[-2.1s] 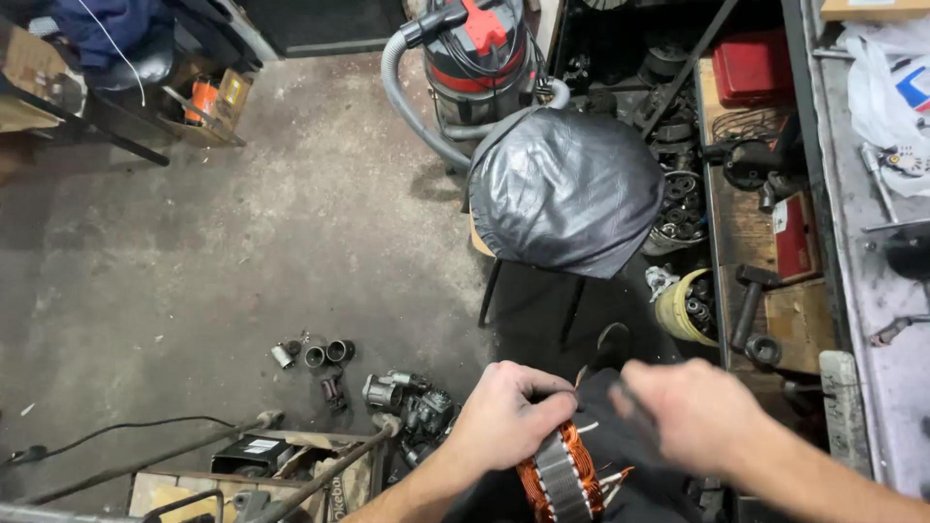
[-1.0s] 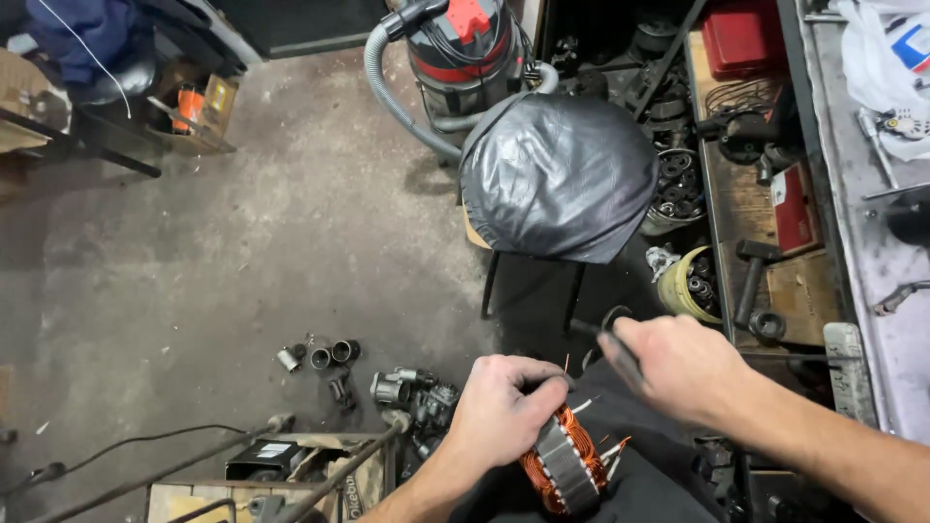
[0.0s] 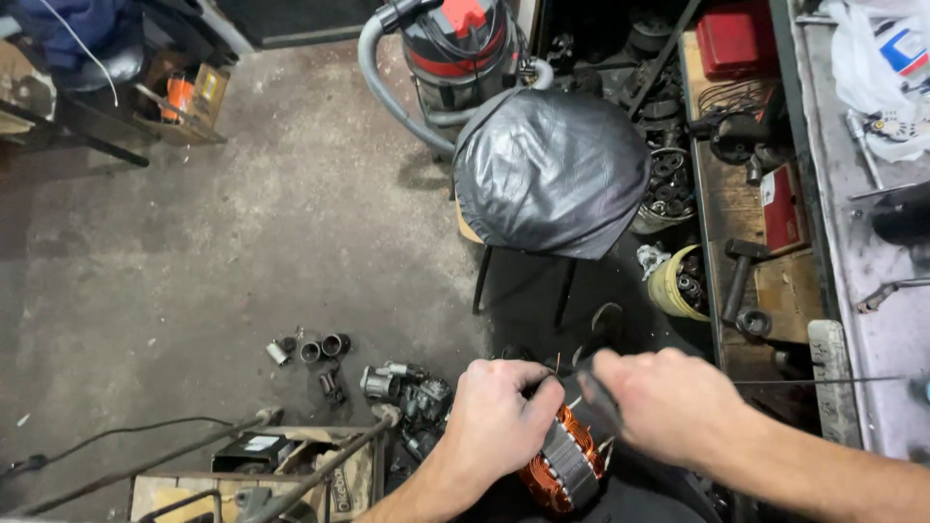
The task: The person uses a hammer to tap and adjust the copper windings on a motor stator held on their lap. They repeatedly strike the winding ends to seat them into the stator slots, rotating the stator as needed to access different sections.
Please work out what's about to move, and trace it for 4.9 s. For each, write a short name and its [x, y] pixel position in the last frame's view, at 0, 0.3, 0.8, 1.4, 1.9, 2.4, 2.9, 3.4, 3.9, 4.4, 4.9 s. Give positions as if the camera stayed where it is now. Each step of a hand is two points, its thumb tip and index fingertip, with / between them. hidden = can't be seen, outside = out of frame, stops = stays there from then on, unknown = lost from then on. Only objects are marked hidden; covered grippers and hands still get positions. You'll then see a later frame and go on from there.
copper-wound motor stator: [562, 461] [563, 461] [540, 456] [554, 457] [562, 459] [570, 461] [570, 459] [541, 454] [548, 449] stops
thin dark hacksaw blade: [581, 375] [582, 363] [619, 323] [588, 364] [595, 379] [603, 389] [600, 377] [598, 358] [601, 331] stops
right hand: [590, 395]/[612, 380] [593, 387]/[615, 373] [637, 345]/[617, 297] [597, 377]/[618, 367] [609, 401]/[631, 382] [638, 411]/[635, 391] [618, 398]/[639, 381] [605, 368]/[631, 359] [607, 336]/[635, 338] [615, 336]/[647, 333] [608, 336]/[646, 333]

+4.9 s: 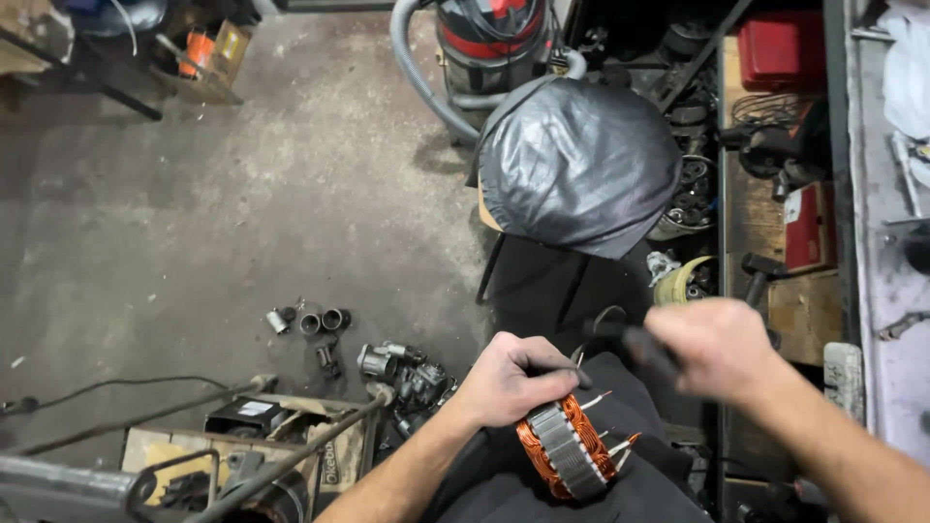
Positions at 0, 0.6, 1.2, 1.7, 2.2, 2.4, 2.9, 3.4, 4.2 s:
copper-wound motor stator: [565, 446] [577, 448] [577, 439] [586, 441] [598, 443] [604, 445] [605, 445] [560, 432] [580, 451]
thin dark hacksaw blade: [622, 331] [603, 340] [616, 357] [618, 366] [625, 355] [620, 349] [629, 360] [592, 351] [642, 342]
left hand: [571, 383]/[578, 376] [577, 383]/[581, 374] [573, 372]/[570, 363] [583, 375]/[580, 379] [596, 385]/[581, 393] [599, 387]/[579, 401] [601, 391]/[580, 403] [542, 373]/[547, 378] [576, 368]/[598, 359]
right hand: [630, 342]/[670, 343] [616, 353]/[654, 353] [608, 366]/[657, 365] [620, 376]/[657, 373] [657, 379]/[671, 371] [658, 375]/[673, 366] [641, 382]/[669, 370] [604, 357]/[605, 381] [651, 365]/[648, 342]

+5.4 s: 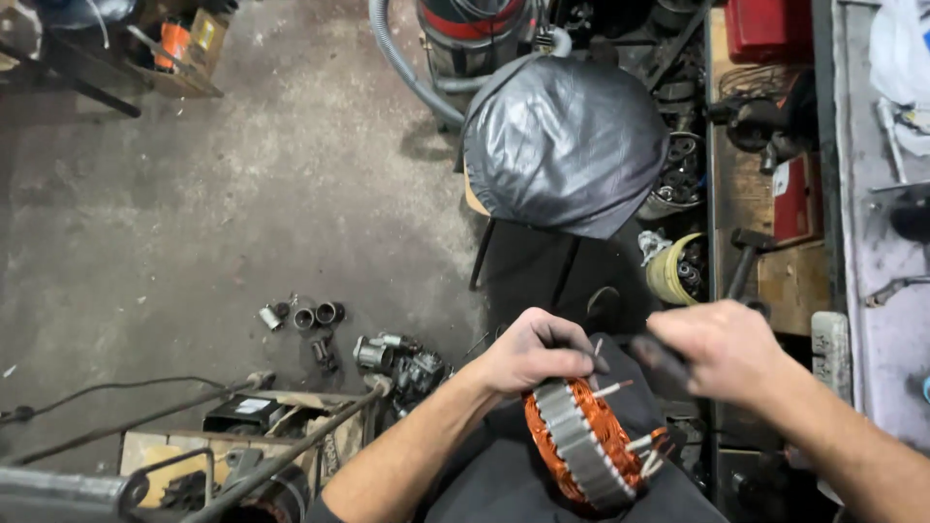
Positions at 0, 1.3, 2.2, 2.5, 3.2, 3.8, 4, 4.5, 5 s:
thin dark hacksaw blade: [636, 343] [597, 336] [612, 347] [602, 319] [608, 341] [633, 355] [615, 340] [618, 348] [632, 365]
left hand: [586, 365]/[597, 368] [548, 365]/[572, 363] [560, 358]/[573, 370] [562, 354]/[574, 366] [559, 356]/[578, 361] [561, 371]/[576, 370] [571, 381]/[585, 388] [575, 375]/[589, 368] [590, 372]/[599, 371]
right hand: [642, 360]/[671, 353] [615, 353]/[607, 357] [639, 357]/[642, 345] [628, 347]/[647, 333] [622, 357]/[608, 358] [649, 366]/[658, 352] [631, 362]/[640, 346] [652, 368]/[649, 351] [680, 362]/[662, 338]

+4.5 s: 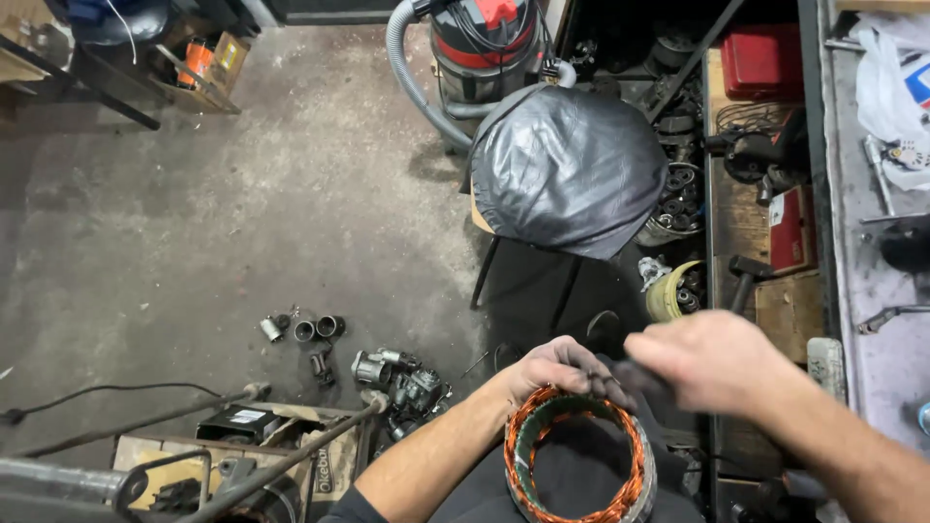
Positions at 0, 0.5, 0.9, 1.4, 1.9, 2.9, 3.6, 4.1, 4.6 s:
copper-wound motor stator: [578, 458] [586, 457] [577, 447] [576, 437] [565, 433] [591, 450] [590, 460] [592, 468] [608, 469]
thin dark hacksaw blade: [619, 360] [633, 377] [603, 336] [610, 363] [633, 384] [658, 358] [628, 376] [638, 385] [655, 375]
left hand: [577, 386]/[591, 380] [592, 383]/[601, 383] [562, 366]/[586, 356] [547, 384]/[559, 374] [553, 374]/[567, 367] [603, 377]/[620, 375] [600, 393]/[610, 384] [603, 398]/[611, 392] [617, 395]/[620, 389]
right hand: [652, 380]/[650, 363] [680, 375]/[662, 350] [620, 360]/[609, 351] [605, 423]/[591, 385] [610, 428]/[611, 404] [667, 382]/[646, 355] [651, 399]/[642, 359] [640, 392]/[668, 388] [674, 404]/[688, 394]

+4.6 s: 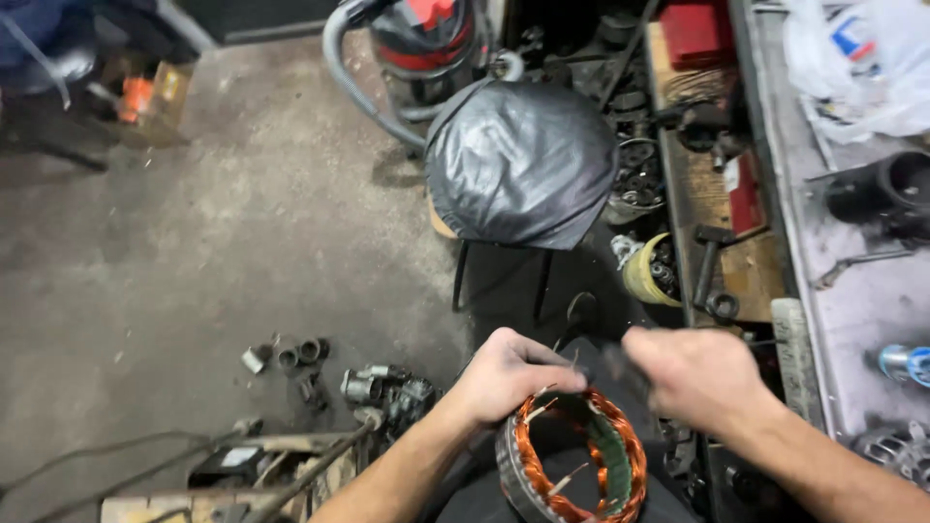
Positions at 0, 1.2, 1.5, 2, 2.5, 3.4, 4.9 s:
copper-wound motor stator: [571, 458] [586, 436] [567, 440] [594, 456] [593, 454] [578, 406] [549, 358]
thin dark hacksaw blade: [613, 357] [598, 376] [596, 367] [652, 337] [666, 318] [676, 352] [639, 378]
left hand: [575, 383]/[579, 376] [586, 365]/[586, 362] [537, 370]/[567, 392] [590, 379]/[605, 396] [585, 379]/[596, 396] [577, 348]/[594, 357] [609, 375]/[585, 393]
right hand: [633, 384]/[645, 373] [611, 391]/[610, 375] [615, 383]/[601, 378] [645, 371]/[680, 364] [671, 340]/[697, 332] [691, 376]/[680, 359] [661, 384]/[681, 374]

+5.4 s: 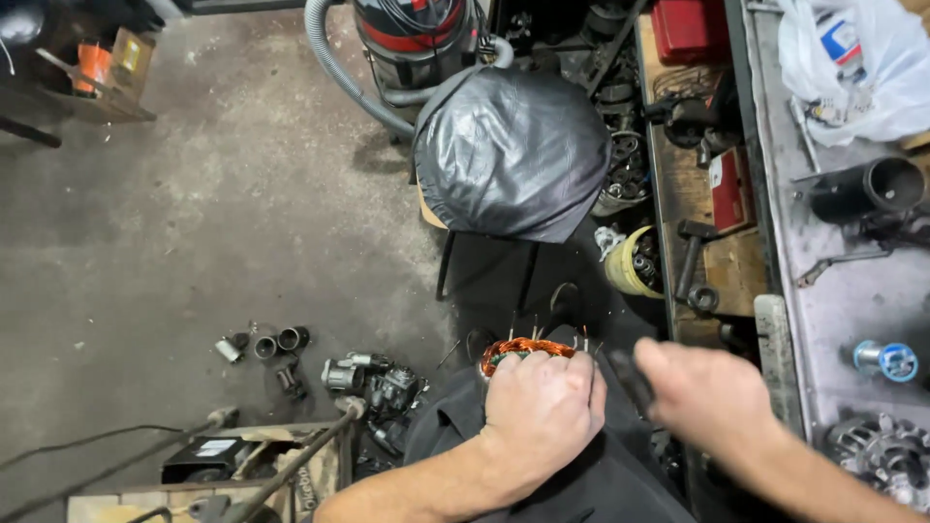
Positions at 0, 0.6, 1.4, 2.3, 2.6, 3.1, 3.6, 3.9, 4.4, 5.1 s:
copper-wound motor stator: [532, 357] [528, 351] [528, 345] [527, 341] [575, 372] [581, 396] [579, 403] [579, 402] [498, 419] [505, 396]
thin dark hacksaw blade: [622, 363] [630, 320] [614, 339] [603, 345] [592, 333] [607, 335] [605, 318] [632, 290] [576, 299] [566, 312]
left hand: [593, 373]/[577, 381] [587, 363]/[569, 380] [582, 350]/[567, 370] [582, 348]/[561, 363] [583, 341]/[566, 354] [577, 355]/[577, 353] [565, 356]/[568, 355] [571, 360]/[574, 360] [542, 415]/[554, 415] [528, 352]/[539, 346]
right hand: [657, 369]/[671, 362] [620, 350]/[656, 360] [625, 344]/[650, 349] [608, 335]/[642, 346] [608, 333]/[636, 340] [613, 335]/[645, 342] [615, 339]/[648, 336] [614, 325]/[653, 327] [583, 319]/[578, 302] [556, 345]/[558, 321]

